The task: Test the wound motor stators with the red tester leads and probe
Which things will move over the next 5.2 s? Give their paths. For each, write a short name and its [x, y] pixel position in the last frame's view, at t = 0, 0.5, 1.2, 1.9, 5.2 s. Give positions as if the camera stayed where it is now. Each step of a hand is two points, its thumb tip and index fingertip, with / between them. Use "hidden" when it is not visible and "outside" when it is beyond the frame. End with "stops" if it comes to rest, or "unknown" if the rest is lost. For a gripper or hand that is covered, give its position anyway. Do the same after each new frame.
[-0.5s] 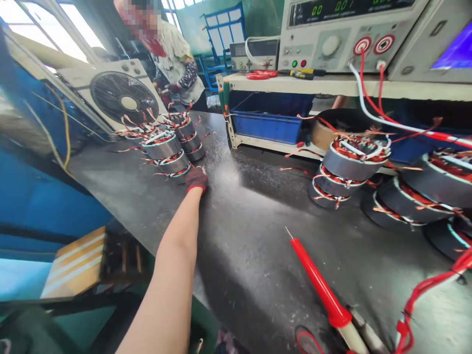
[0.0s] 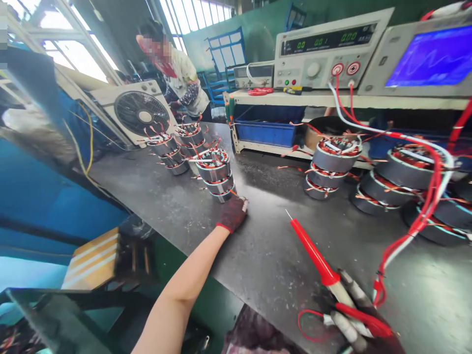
large red test probe: [319, 262] [382, 245] [354, 247] [334, 262] hidden
small red test lead clip: [363, 320] outside [296, 235] [290, 247] hidden
stack of wound stators: [216, 174] [277, 192] [285, 154] stops
stack of wound stators: [192, 141] [192, 141] [192, 141] [192, 141] [205, 160]
left hand: [247, 204]/[245, 203] [318, 227]/[321, 213] [310, 261]/[326, 266] [306, 265]/[310, 278] [233, 177]/[230, 175]
right hand: [337, 309]/[343, 274] [398, 331]/[439, 291] [391, 303]/[399, 269] [377, 311]/[367, 277] unknown

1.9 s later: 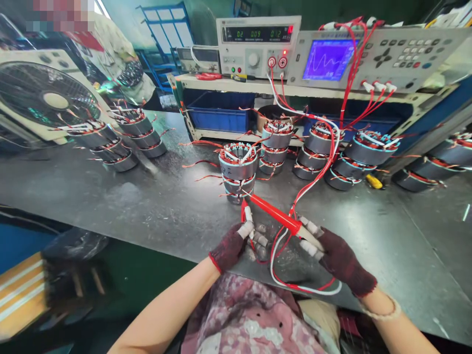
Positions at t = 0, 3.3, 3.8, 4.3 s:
large red test probe: [279, 215] hidden [273, 211] [275, 191]
small red test lead clip: [246, 211] hidden [301, 247] [298, 241]
stack of wound stators: [140, 132] [155, 149] [217, 177] [233, 177]
left hand: [256, 220]/[263, 230] [193, 166]/[189, 165] [251, 197]/[251, 194] unknown

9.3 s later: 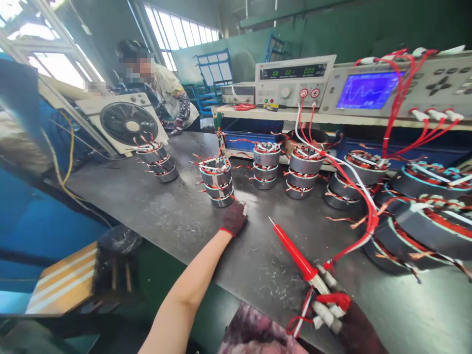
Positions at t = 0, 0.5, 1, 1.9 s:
large red test probe: hidden [343, 261] [356, 237] [332, 263]
small red test lead clip: hidden [406, 353] [333, 293] [294, 244]
stack of wound stators: [217, 181] [278, 197] [295, 207] [295, 207]
left hand: [249, 209]/[246, 206] [316, 235]/[317, 229] [330, 308]/[334, 292] [300, 253]/[309, 273]

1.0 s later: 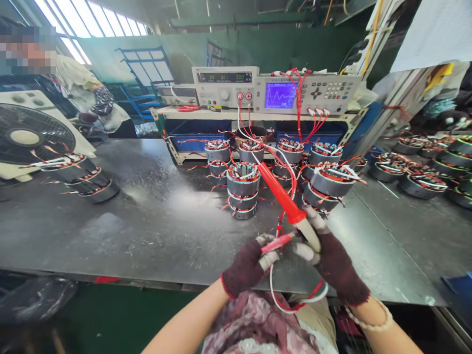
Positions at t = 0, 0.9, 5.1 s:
large red test probe: [284, 199] [278, 226] [221, 222]
small red test lead clip: [277, 243] [249, 220] [246, 238]
stack of wound stators: [81, 177] [81, 177] [138, 192]
left hand: [274, 253]/[279, 244] [253, 225]/[263, 239] [185, 208]/[187, 210]
right hand: [295, 244]/[303, 211] [305, 255]/[298, 232] [235, 247]/[238, 243]

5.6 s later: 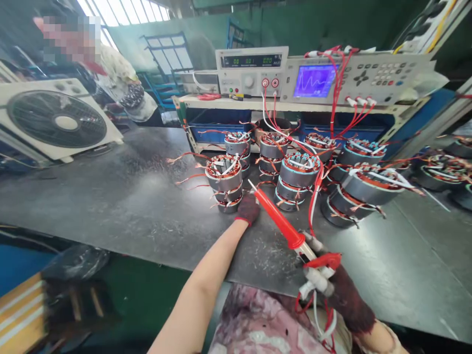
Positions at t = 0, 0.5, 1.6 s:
large red test probe: [280, 221] [265, 195] [267, 219]
small red test lead clip: [323, 262] [273, 241] [235, 212]
left hand: [261, 196]/[260, 193] [294, 289]/[291, 257] [246, 222]/[249, 229]
right hand: [305, 271]/[301, 253] [267, 251]/[284, 207] [293, 243]/[286, 223]

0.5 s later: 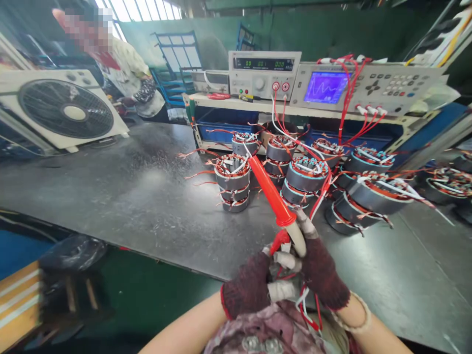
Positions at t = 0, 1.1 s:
large red test probe: [273, 195] [272, 219]
small red test lead clip: [280, 241] [240, 210]
left hand: [300, 289]/[297, 257] [252, 220]/[253, 227]
right hand: [273, 250]/[291, 207] [297, 244]/[291, 224]

